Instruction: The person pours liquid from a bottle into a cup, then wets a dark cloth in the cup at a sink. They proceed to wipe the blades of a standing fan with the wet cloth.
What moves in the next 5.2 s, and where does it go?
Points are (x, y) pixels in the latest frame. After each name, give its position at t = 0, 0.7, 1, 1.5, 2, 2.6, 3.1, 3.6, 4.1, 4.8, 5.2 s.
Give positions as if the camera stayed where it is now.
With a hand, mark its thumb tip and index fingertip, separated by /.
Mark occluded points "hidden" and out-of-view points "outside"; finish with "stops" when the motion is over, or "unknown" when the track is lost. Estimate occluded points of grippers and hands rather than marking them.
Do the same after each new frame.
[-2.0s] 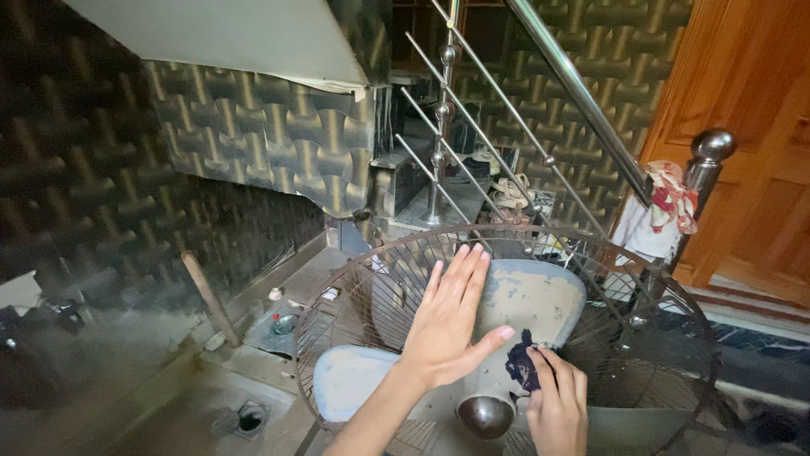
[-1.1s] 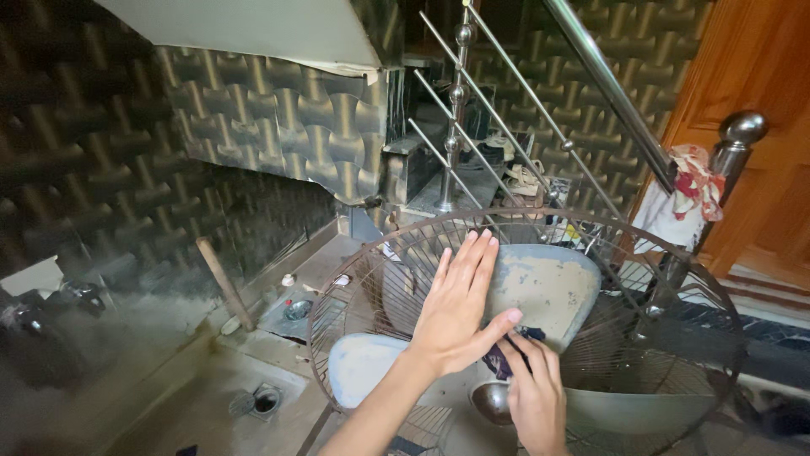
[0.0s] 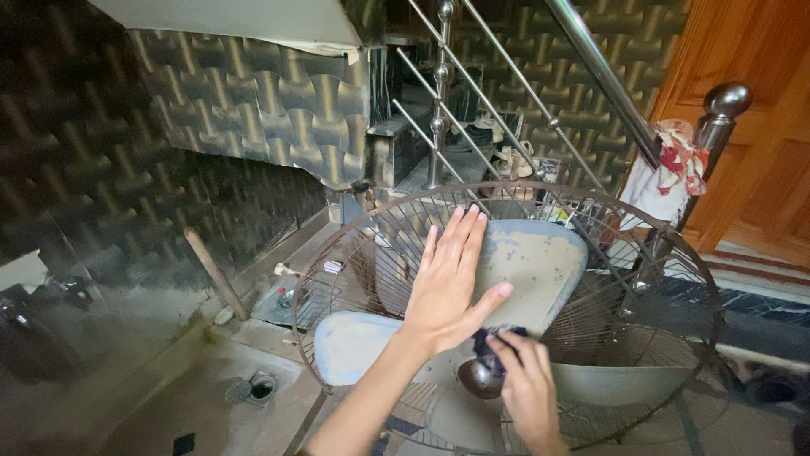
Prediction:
dark cloth: (494, 345) (491, 346) (473, 361) (468, 362) (492, 354) (496, 322) (481, 328) (524, 312) (500, 301) (487, 324) (520, 318)
pale blue fan blades: (483, 355) (485, 347) (478, 348) (468, 348) (475, 348) (482, 350) (480, 356) (492, 352) (490, 350) (484, 356) (496, 354)
left hand: (511, 288)/(478, 214) (488, 283)/(450, 215) (486, 288)/(448, 220) (496, 293)/(454, 222) (494, 296)/(449, 222) (480, 297)/(441, 225) (469, 302)/(426, 233) (488, 319)/(466, 259) (483, 325)/(466, 267) (449, 333)/(419, 290) (492, 336)/(460, 281)
right hand: (511, 370)/(493, 336) (507, 375)/(490, 339) (491, 380)/(474, 346) (464, 381)/(455, 349) (506, 377)/(499, 344) (514, 346)/(503, 316) (496, 346)/(478, 315) (533, 329)/(539, 293) (512, 321)/(513, 278) (508, 345)/(496, 300) (539, 342)/(537, 296)

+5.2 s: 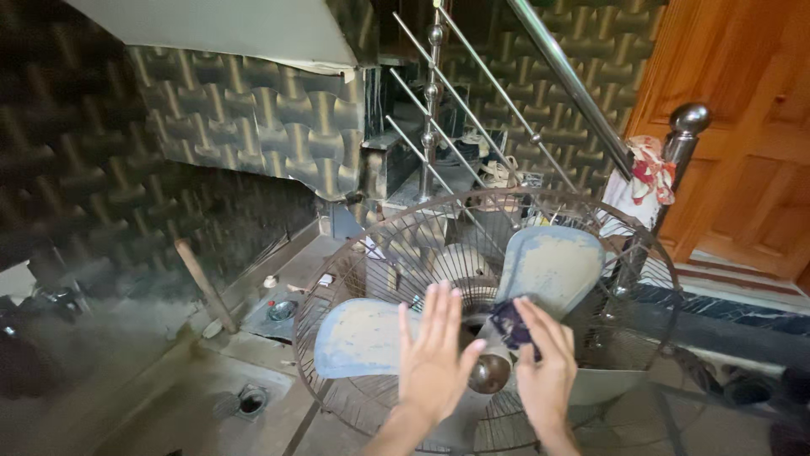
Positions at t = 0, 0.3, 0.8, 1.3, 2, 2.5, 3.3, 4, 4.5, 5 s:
dark cloth: (509, 323) (544, 306) (502, 303) (509, 253) (500, 320) (504, 294) (503, 286) (505, 298) (499, 255) (498, 327)
pale blue fan blades: (486, 358) (495, 362) (497, 356) (491, 349) (487, 348) (488, 340) (482, 341) (492, 344) (487, 345) (485, 348)
left hand: (482, 341)/(451, 289) (556, 311)/(523, 249) (514, 309)/(474, 248) (503, 272)/(486, 222) (513, 275)/(488, 213) (505, 288)/(469, 222) (506, 295)/(473, 221) (496, 295)/(472, 222) stops
right hand: (527, 346)/(524, 301) (552, 325)/(559, 291) (513, 331)/(505, 296) (511, 282)/(497, 251) (512, 341)/(493, 312) (513, 317)/(501, 285) (488, 318)/(491, 274) (504, 325)/(487, 292) (505, 277)/(498, 241) (499, 358)/(481, 325)

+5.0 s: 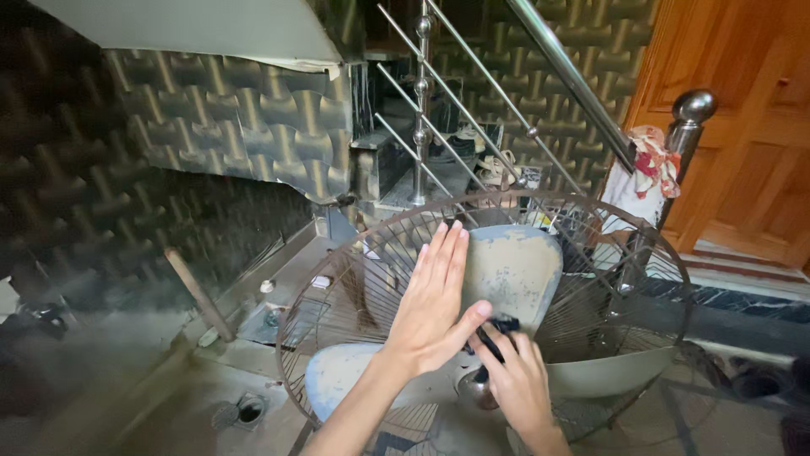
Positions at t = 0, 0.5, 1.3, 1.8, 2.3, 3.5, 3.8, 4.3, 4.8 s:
dark cloth: (494, 334) (496, 329) (496, 358) (503, 351) (503, 356) (500, 337) (495, 281) (480, 346) (503, 306)
left hand: (491, 306)/(460, 232) (495, 300)/(466, 228) (510, 296)/(475, 223) (519, 304)/(479, 222) (508, 306)/(465, 225) (500, 303)/(459, 227) (496, 299)/(451, 227) (487, 300)/(439, 228) (485, 298)/(435, 226)
right hand: (496, 367)/(476, 334) (505, 345)/(489, 315) (485, 389)/(477, 356) (497, 380)/(478, 351) (503, 376)/(495, 348) (503, 343)/(506, 318) (496, 304)/(495, 269) (492, 379)/(464, 342) (513, 339)/(492, 298)

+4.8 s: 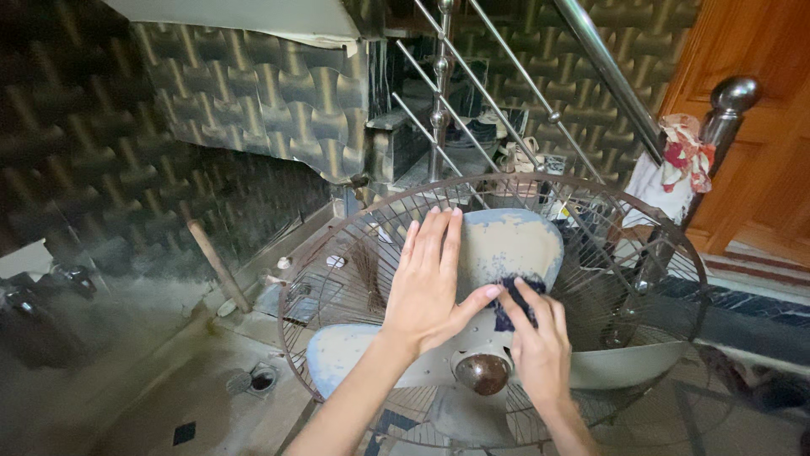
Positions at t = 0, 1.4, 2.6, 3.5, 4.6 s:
dark cloth: (516, 299) (468, 358) (513, 325) (498, 318) (506, 277)
pale blue fan blades: (483, 347) (465, 351) (478, 348) (479, 353) (470, 353)
left hand: (498, 290)/(450, 211) (511, 285)/(463, 212) (503, 289)/(454, 214) (496, 283)/(464, 214) (498, 286)/(470, 213)
right hand: (524, 334)/(505, 290) (477, 393)/(454, 358) (535, 352)/(510, 315) (516, 335)/(498, 300) (521, 313)/(504, 272)

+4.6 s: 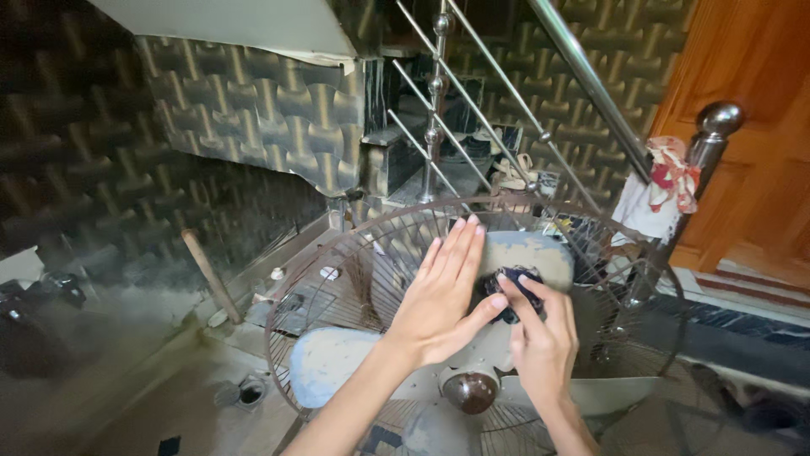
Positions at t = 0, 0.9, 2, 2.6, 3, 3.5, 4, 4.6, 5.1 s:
dark cloth: (509, 291) (532, 276) (481, 297) (504, 274) (492, 312) (488, 286) (488, 328) (508, 324) (501, 356)
left hand: (502, 300)/(475, 228) (497, 309)/(464, 233) (481, 310)/(449, 240) (487, 314)/(454, 242) (488, 314)/(458, 243) (488, 305)/(465, 240) (496, 315)/(461, 240) (502, 322)/(458, 238) (503, 324)/(460, 241)
right hand: (523, 326)/(507, 286) (549, 306)/(532, 258) (480, 328)/(466, 291) (517, 303)/(501, 255) (512, 334)/(490, 293) (487, 312)/(476, 274) (499, 348)/(481, 320) (521, 355)/(501, 309) (517, 380)/(494, 339)

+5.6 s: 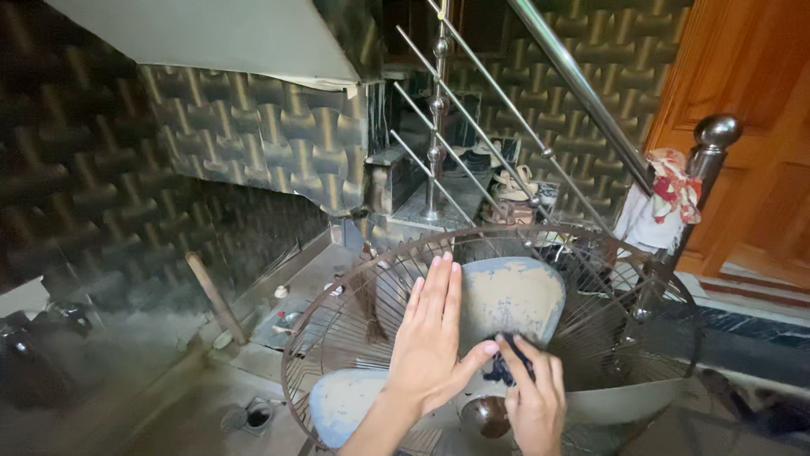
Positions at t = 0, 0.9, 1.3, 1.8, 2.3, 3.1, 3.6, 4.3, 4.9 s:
dark cloth: (509, 358) (521, 383) (527, 396) (522, 396) (532, 312) (503, 353) (501, 367) (526, 317) (507, 367)
pale blue fan blades: (486, 391) (506, 394) (506, 394) (506, 394) (497, 400) (487, 395) stops
left hand: (498, 345)/(450, 264) (528, 449)/(495, 365) (499, 426)/(520, 376) (488, 418)/(521, 369) (504, 324)/(485, 262) (495, 313)/(470, 255) (496, 319)/(469, 254) (499, 322)/(470, 254) (510, 328)/(476, 257)
right hand: (521, 384)/(503, 341) (523, 389)/(523, 383) (517, 416)/(531, 346) (525, 417)/(521, 354) (547, 340)/(529, 295) (526, 372)/(506, 336) (520, 389)/(501, 356) (551, 341)/(534, 300) (527, 383)/(511, 346)

